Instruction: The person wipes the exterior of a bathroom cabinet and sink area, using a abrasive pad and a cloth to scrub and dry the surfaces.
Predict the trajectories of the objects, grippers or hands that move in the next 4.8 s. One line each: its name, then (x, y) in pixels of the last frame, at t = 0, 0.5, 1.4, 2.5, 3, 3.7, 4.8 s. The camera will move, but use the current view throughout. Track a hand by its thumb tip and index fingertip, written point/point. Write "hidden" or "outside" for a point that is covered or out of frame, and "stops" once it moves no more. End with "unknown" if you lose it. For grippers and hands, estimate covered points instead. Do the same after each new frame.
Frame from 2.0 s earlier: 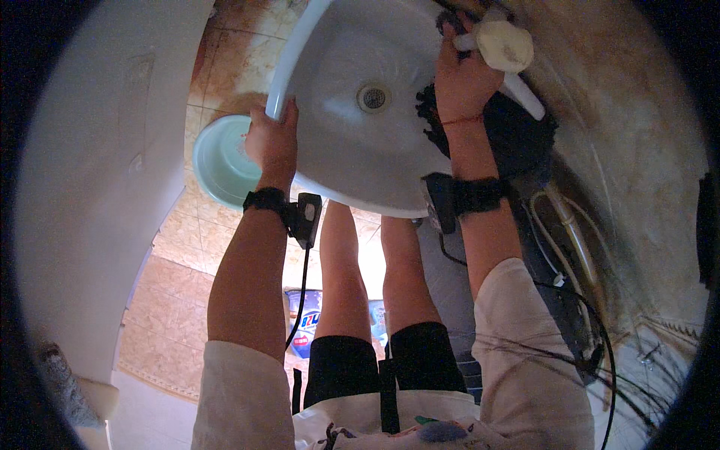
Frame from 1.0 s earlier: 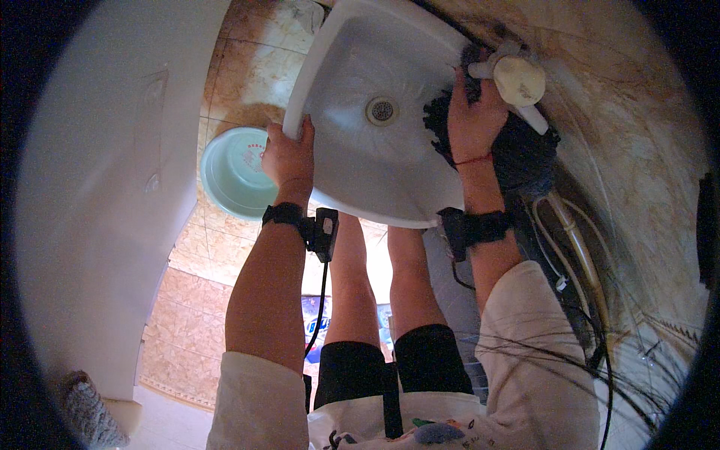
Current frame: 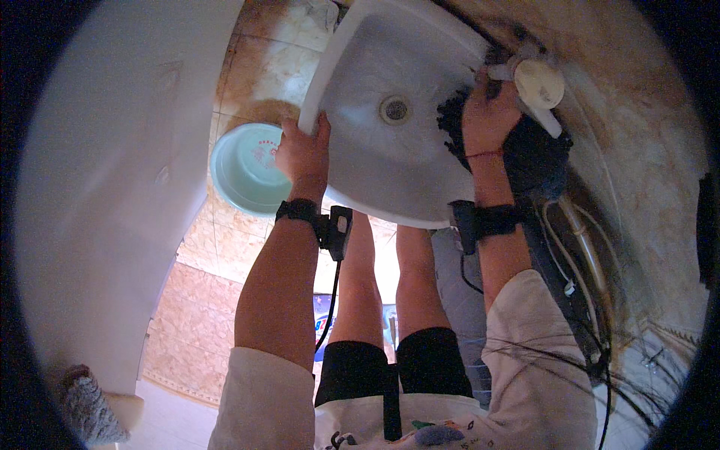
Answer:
dark steel wool scrubber: (493, 67) (492, 62) (463, 50) (427, 101) (400, 190) (404, 173) (405, 178)
left hand: (328, 115)/(299, 128) (328, 116)/(300, 129) (321, 115)/(290, 122) (316, 116)/(284, 125) (313, 115)/(282, 118) (305, 109)/(275, 106) (301, 138)/(291, 121)
right hand: (482, 74)/(500, 64) (477, 79)/(496, 58) (459, 78)/(473, 59) (421, 126)/(427, 95) (398, 207)/(403, 184) (404, 192)/(401, 181) (407, 195)/(404, 188)

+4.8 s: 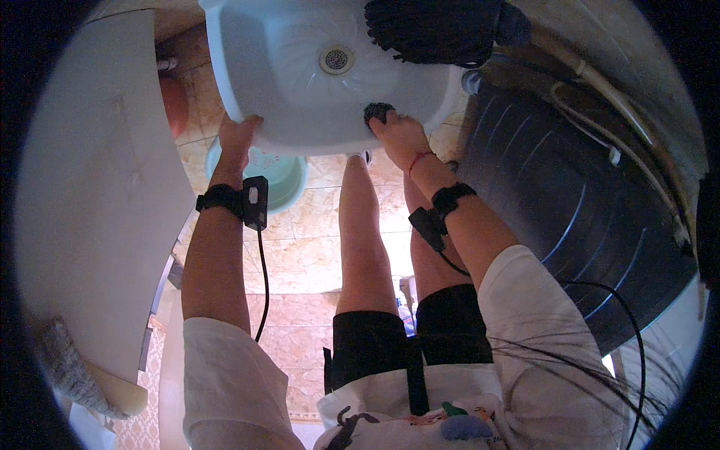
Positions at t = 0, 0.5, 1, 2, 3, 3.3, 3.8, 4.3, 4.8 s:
dark steel wool scrubber: (378, 115) (388, 121) (413, 134) outside outside outside outside outside outside
white ceramic mop sink: (340, 62) (346, 62) (355, 82) (341, 81) stops
left hand: (262, 119)/(252, 110) (271, 127)/(256, 117) (306, 160)/(284, 152) (268, 104)/(251, 109) (270, 104)/(254, 115) (269, 108)/(251, 117) (264, 107)/(245, 117) stops
right hand: (388, 131)/(382, 124) (394, 137)/(388, 127) (419, 152)/(412, 141) outside (384, 7)/outside (350, 18)/outside outside outside (357, 8)/outside

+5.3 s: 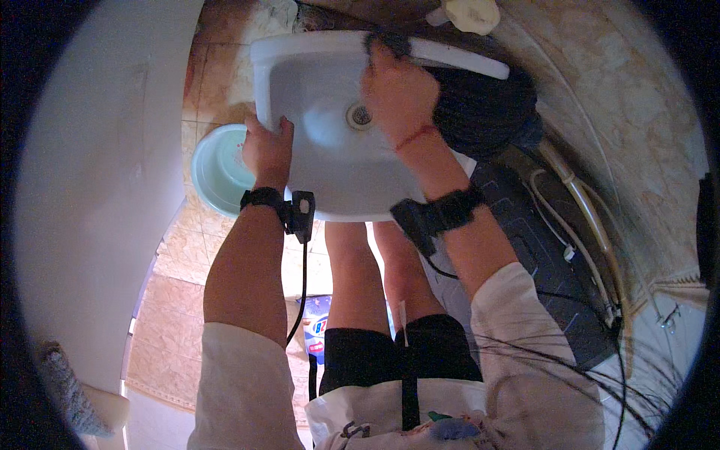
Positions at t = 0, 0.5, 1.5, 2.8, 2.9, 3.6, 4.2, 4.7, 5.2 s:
dark steel wool scrubber: (387, 46) (346, 46) (409, 175) (412, 173) (410, 174) (408, 181) (476, 204) hidden hidden
white ceramic mop sink: (364, 124) (361, 127) (363, 122) (364, 117) (363, 115) (370, 118) (380, 121) (382, 119) (388, 117)
left hand: (290, 120)/(264, 123) (286, 121)/(261, 124) (285, 119)/(259, 122) (285, 89)/(258, 83) (285, 86)/(258, 82) (308, 75)/(282, 69) (313, 82)/(287, 75) (309, 138)/(289, 139) (311, 142)/(293, 142)
right hand: (376, 69)/(380, 47) (359, 66)/(358, 57) (410, 196)/(411, 175) (406, 193)/(412, 174) (405, 193)/(411, 174) (398, 202)/(406, 181) (466, 196)/(482, 199) (443, 204)/(440, 193) (452, 200)/(451, 188)

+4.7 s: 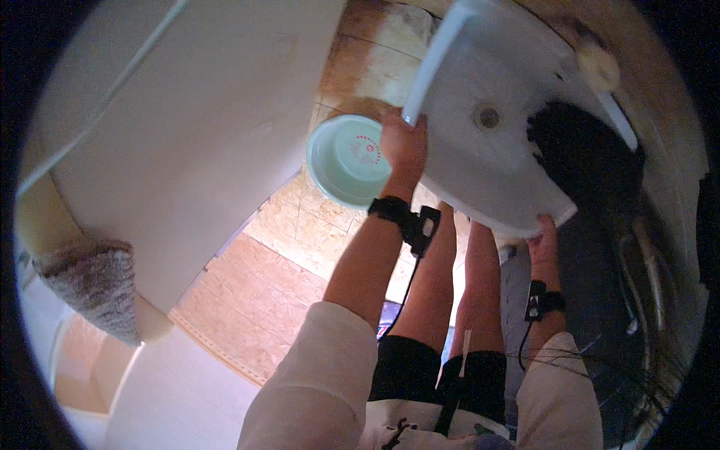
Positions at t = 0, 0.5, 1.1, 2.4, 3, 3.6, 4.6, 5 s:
cream faucet knob: (599, 67) (599, 67) (599, 67) (606, 55) (596, 57) (601, 59) (604, 56) (604, 53)
left hand: (427, 117)/(408, 115) (429, 123)/(411, 121) (434, 106)/(411, 103) (425, 118)/(405, 110) (527, 63)/(527, 59) (554, 24)/(569, 18) (481, 111)/(477, 111) (513, 136)/(508, 136)
right hand: (544, 216)/(543, 206) (554, 215)/(554, 205) (551, 212)/(552, 205) (582, 51)/(615, 58) (584, 62)/(606, 40) (588, 67)/(608, 46) (582, 44)/(615, 73) (574, 36)/(609, 63)

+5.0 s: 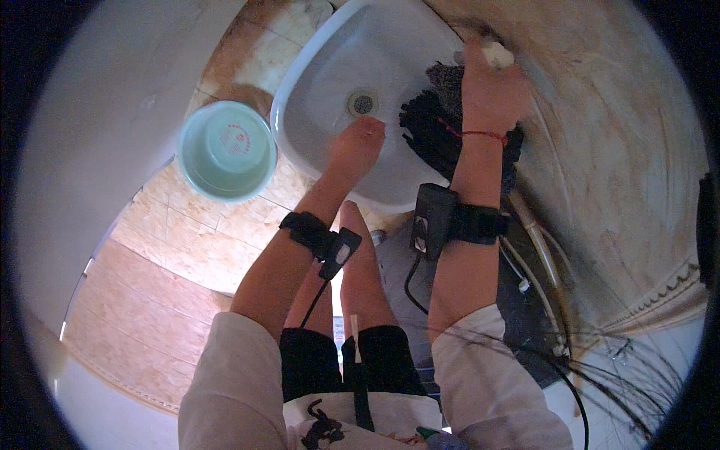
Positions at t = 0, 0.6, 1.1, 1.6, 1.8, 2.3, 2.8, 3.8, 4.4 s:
dark steel wool scrubber: (448, 82) (402, 144) (455, 24) (463, 30) (469, 26) (456, 28) (449, 26) (420, 53) (439, 41)
left hand: (384, 128)/(379, 129) (400, 135)/(377, 112) (463, 31)/(438, 11) (459, 38)/(453, 20) (464, 34)/(458, 16) (465, 33)/(458, 19) (447, 21)/(436, 10) (429, 63)/(430, 58) (471, 65)/(475, 49)
right hand: (469, 40)/(499, 67) (429, 160)/(419, 142) (492, 99)/(509, 86) (480, 69)/(506, 70) (479, 72)/(508, 71) (474, 73)/(505, 69) (473, 70)/(507, 68) (470, 62)/(510, 69) (469, 70)/(501, 55)

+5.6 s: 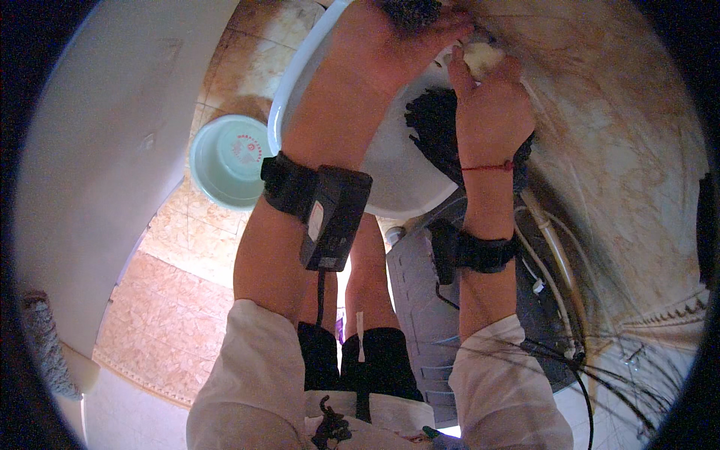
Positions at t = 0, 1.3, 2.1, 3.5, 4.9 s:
dark steel wool scrubber: (409, 11) (338, 128) (451, 139) (117, 301) (132, 280)
cream faucet knob: (481, 61) (468, 46) hidden hidden hidden
left hand: outside (334, 119)/(334, 115) (449, 186)/(445, 179) (148, 254)/(152, 240) (120, 300)/(138, 270)
right hand: (453, 54)/(502, 73) (460, 46)/(491, 35) (504, 137)/(501, 119) (125, 306)/(117, 291) (140, 288)/(135, 273)

